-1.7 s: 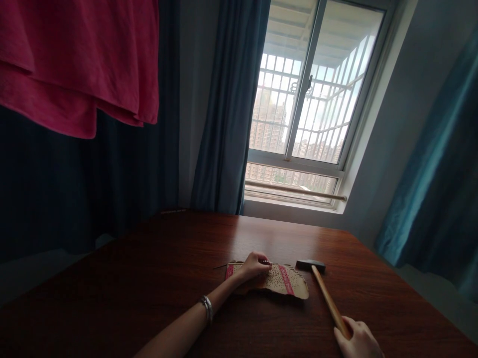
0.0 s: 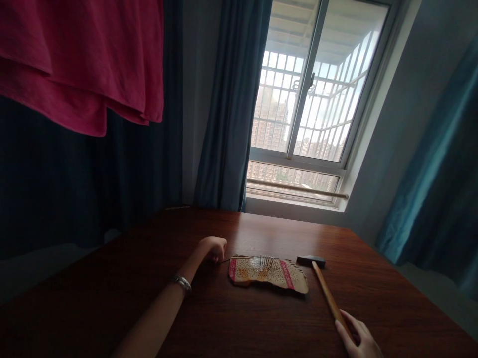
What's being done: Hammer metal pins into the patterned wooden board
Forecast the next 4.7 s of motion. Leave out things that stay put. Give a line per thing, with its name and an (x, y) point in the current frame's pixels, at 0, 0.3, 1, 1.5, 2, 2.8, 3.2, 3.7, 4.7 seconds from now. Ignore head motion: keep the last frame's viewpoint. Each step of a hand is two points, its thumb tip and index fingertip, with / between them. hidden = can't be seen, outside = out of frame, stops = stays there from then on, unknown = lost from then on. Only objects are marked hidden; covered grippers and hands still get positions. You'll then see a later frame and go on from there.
metal pin: (225, 260) (228, 248) (274, 255) (279, 257) (276, 261) stops
left hand: (221, 263)/(219, 261) (226, 252)/(226, 252) (273, 259)/(273, 258) (262, 240)/(264, 242) (258, 241)/(262, 246) (271, 256)/(269, 251) (276, 264)/(276, 258) stops
right hand: (340, 320)/(340, 312) (348, 313)/(348, 305) (277, 256)/(274, 255) (281, 253)/(278, 254) (277, 259)/(275, 260) (277, 262)/(274, 264) (277, 262)/(273, 264) (277, 263)/(273, 265) (332, 316)/(334, 313)

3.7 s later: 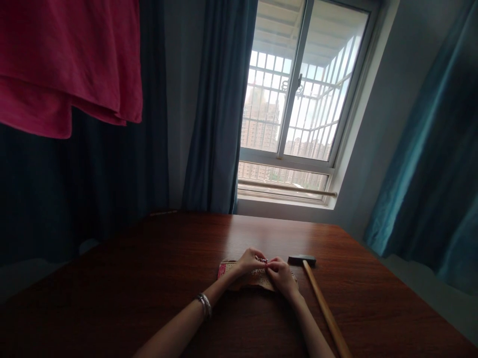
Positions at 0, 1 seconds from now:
right hand: (267, 267)/(264, 268) (323, 317)/(324, 313)

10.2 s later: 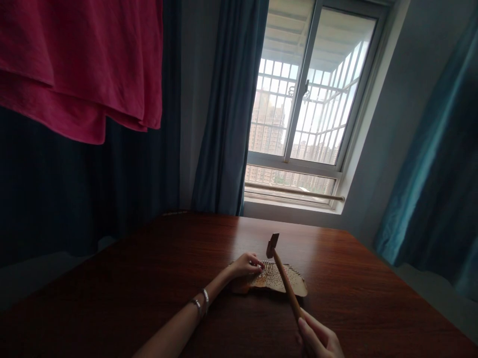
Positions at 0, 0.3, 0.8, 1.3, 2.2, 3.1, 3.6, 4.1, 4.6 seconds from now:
wooden-handled hammer: (288, 288) (290, 287) (243, 301) (196, 302) (192, 302) (191, 306) stops
patterned board with red stripes: (268, 278) (268, 278) (268, 278) (268, 278) (263, 277) (267, 266) (269, 262) stops
left hand: (262, 271)/(264, 268) (248, 249)/(253, 246) (248, 269)/(244, 270) (216, 269)/(210, 274) (206, 274)/(199, 277) (237, 245)/(232, 248) unknown
right hand: (299, 319)/(292, 309) (291, 321)/(292, 299) (236, 338)/(242, 307) (291, 276)/(285, 266) (277, 270)/(276, 266) (281, 268)/(277, 263) (284, 261)/(281, 253) (283, 260)/(277, 248) (281, 259)/(277, 254)

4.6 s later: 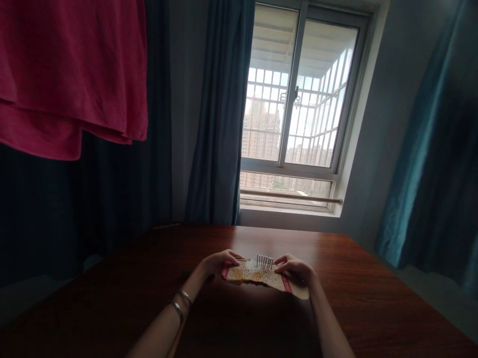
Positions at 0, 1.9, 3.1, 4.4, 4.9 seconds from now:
wooden-handled hammer: (178, 335) (178, 335) (172, 330) (134, 300) (134, 300)
patterned board with red stripes: (264, 274) (372, 290) (242, 253) (219, 260) (220, 262)
left hand: (239, 265)/(246, 261) (248, 264)/(246, 267) (185, 316)/(192, 311) (209, 252)/(213, 247) (215, 253)/(218, 251)
right hand: (277, 272)/(273, 266) (380, 301)/(391, 296) (250, 269)/(254, 254) (234, 263)/(231, 261) (233, 257)/(234, 255)

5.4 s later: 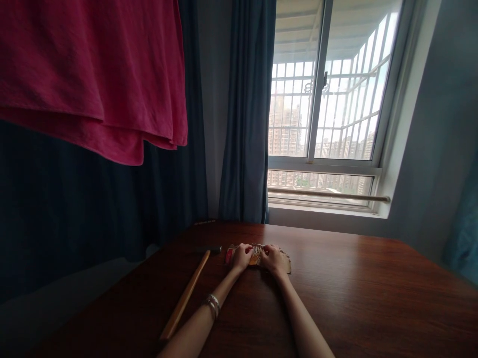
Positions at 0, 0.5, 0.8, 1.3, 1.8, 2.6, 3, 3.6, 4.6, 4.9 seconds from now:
metal pin: (262, 250) (264, 249) (266, 247) (265, 252) (255, 275) stops
metal pin: (252, 250) (253, 249) (252, 249) (249, 251) (247, 274) (251, 276) stops
metal pin: hidden hidden hidden hidden hidden (262, 249) (263, 246) (254, 274) stops
metal pin: hidden hidden hidden hidden hidden (255, 248) (254, 245) (245, 273) (252, 274) (252, 274)
left hand: (252, 249)/(253, 248) (253, 248)/(254, 248) (252, 247)/(253, 247) (250, 251)/(250, 253) (247, 285)/(243, 279) (253, 248)/(256, 247) (255, 244)/(255, 245) (245, 282)/(242, 277) (255, 248)/(257, 249) (256, 245)/(256, 245)
right hand: (264, 250)/(265, 247) (264, 250)/(265, 247) (265, 247)/(266, 244) (266, 252)/(266, 251) (257, 264)/(259, 264) (263, 251)/(264, 249) (261, 249)/(262, 246) (254, 272)/(254, 273) (259, 250)/(260, 247) (259, 248)/(261, 245)

